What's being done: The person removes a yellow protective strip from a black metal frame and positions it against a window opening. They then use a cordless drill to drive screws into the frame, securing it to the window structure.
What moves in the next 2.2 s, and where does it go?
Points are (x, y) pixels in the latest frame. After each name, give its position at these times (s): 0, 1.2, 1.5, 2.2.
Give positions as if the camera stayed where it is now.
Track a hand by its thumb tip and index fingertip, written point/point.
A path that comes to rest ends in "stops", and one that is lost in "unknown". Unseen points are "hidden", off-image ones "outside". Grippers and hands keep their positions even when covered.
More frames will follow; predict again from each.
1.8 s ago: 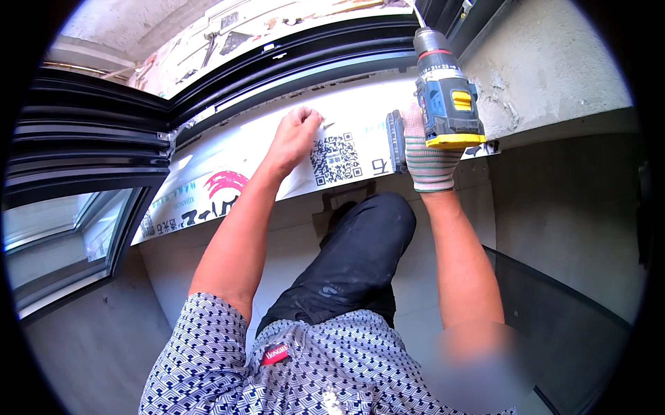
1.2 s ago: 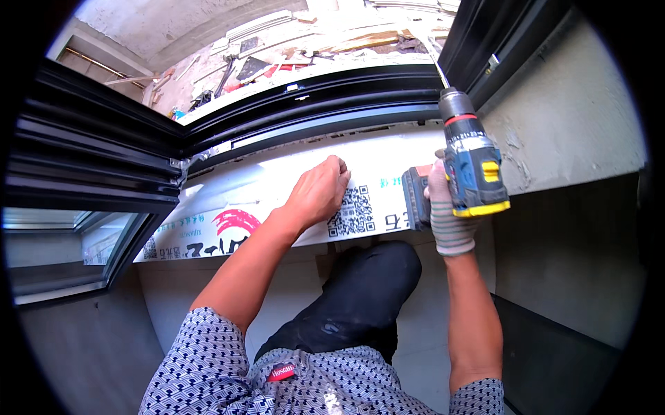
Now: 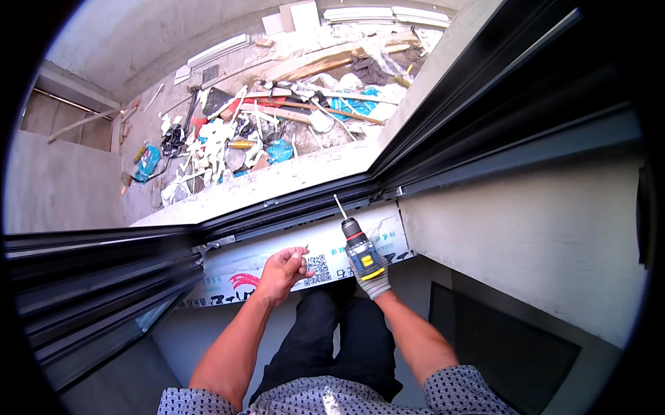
blue and yellow cordless drill: (362, 253) (422, 379) (428, 380) (440, 381)
small brass screw: (306, 249) (379, 261) (395, 278) (420, 202)
left hand: (301, 252)/(307, 254) (365, 230)/(388, 239) (379, 244)/(401, 254) (383, 191)/(418, 246)
right hand: (354, 254)/(353, 247) (385, 377)/(402, 356) (387, 379)/(415, 354) (410, 370)/(431, 348)

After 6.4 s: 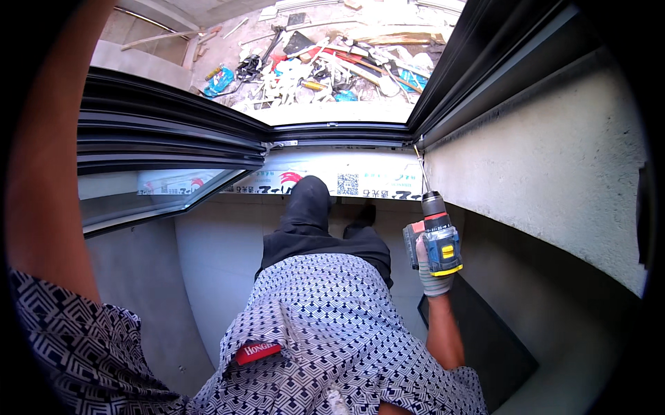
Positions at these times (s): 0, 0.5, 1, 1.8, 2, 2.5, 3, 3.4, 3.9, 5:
blue and yellow cordless drill: (439, 244) (438, 245) (432, 248) (425, 230) (426, 225) (402, 228) (401, 229) (432, 260) (446, 311) (455, 333)
small brass screw: (417, 150) (412, 151) (413, 146) (410, 143) (409, 134) (372, 127) hidden hidden hidden hidden
right hand: (416, 243)/(430, 233) (414, 241)/(429, 231) (409, 242)/(418, 232) (403, 227)/(410, 222) (401, 219)/(408, 214) (381, 221)/(387, 204) (381, 227)/(384, 215) (411, 255)/(419, 247) (430, 293)/(440, 279) (426, 316)/(480, 292)

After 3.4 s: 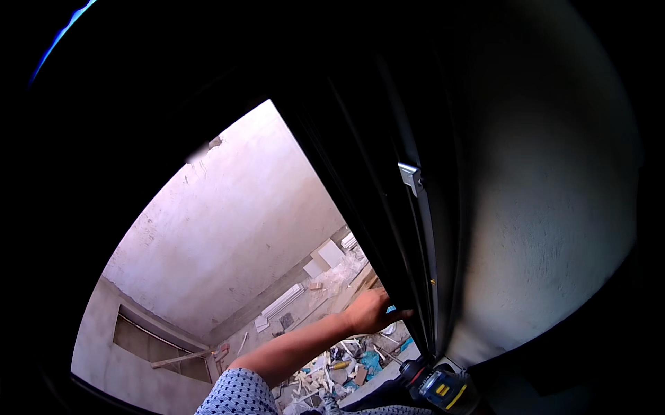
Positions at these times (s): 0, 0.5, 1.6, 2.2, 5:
blue and yellow cordless drill: (437, 386) (458, 391) (452, 393) (456, 396) (456, 404)
small brass screw: hidden hidden hidden (393, 339) (408, 360)
left hand: (408, 315)/(410, 302) (394, 291)/(382, 254) (249, 170)/(243, 149) (240, 133)/(249, 161) (182, 118)/(196, 140)
right hand: (427, 393)/(426, 388) (440, 395)/(441, 387) (434, 400)/(437, 377) (434, 404)/(442, 377) (449, 407)/(449, 398)

